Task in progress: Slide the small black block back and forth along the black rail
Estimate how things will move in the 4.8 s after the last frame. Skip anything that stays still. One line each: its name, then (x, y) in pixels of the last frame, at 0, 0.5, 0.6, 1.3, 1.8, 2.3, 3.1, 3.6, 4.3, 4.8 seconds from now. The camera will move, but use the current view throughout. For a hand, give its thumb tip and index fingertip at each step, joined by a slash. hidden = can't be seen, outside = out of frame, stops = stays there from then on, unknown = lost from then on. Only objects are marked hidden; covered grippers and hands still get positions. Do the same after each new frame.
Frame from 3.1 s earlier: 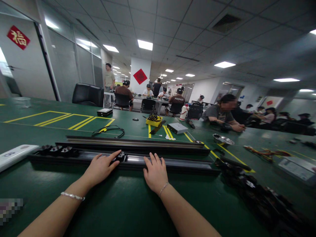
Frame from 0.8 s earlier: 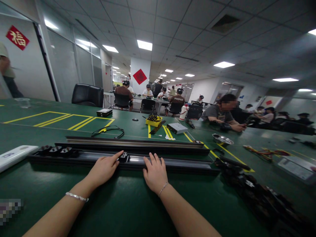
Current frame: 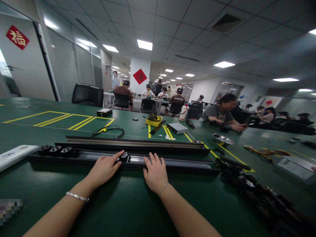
left hand: (121, 161)/(123, 150) (121, 161)/(123, 152) (121, 161)/(123, 152) (121, 161)/(124, 152) (122, 162)/(124, 152) (122, 163)/(124, 152) (124, 165)/(124, 153) stops

